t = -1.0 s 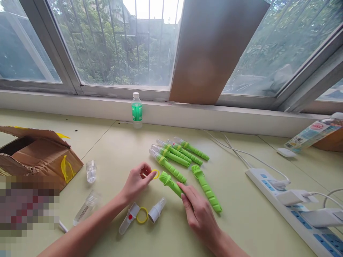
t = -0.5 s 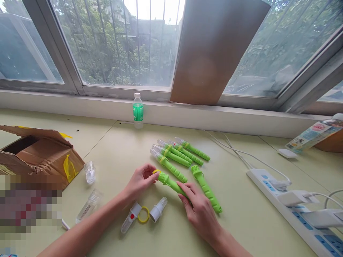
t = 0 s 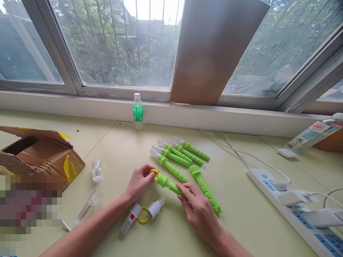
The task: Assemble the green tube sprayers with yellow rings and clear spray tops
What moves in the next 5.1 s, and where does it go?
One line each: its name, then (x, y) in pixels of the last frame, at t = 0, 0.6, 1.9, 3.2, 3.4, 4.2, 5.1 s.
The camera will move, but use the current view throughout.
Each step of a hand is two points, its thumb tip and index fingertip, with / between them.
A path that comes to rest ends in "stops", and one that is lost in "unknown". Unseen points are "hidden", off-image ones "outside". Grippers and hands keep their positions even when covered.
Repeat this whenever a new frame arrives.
green tube sprayer body: (173, 187) (174, 184) (174, 192) (177, 191) (176, 191) (176, 193) (175, 195)
yellow ring: (154, 173) (158, 172) (161, 180) stops
left hand: (158, 172)/(157, 173) (160, 179)/(163, 172) (166, 188)/(157, 185) (163, 190)/(161, 182) (163, 189)/(159, 182) (165, 192)/(157, 182) (165, 191)/(157, 184)
right hand: (182, 197)/(176, 185) (183, 194)/(177, 182) (178, 199)/(173, 186) (178, 198)/(174, 185) (176, 199)/(172, 187) (176, 195)/(170, 192) (177, 192)/(169, 193)

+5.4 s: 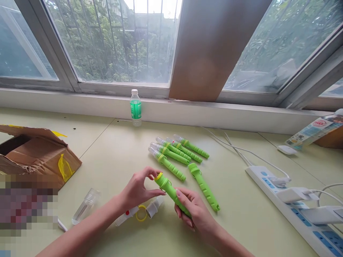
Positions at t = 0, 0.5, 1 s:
right hand: (175, 190)/(170, 201) (171, 197)/(170, 191) (174, 194)/(173, 203)

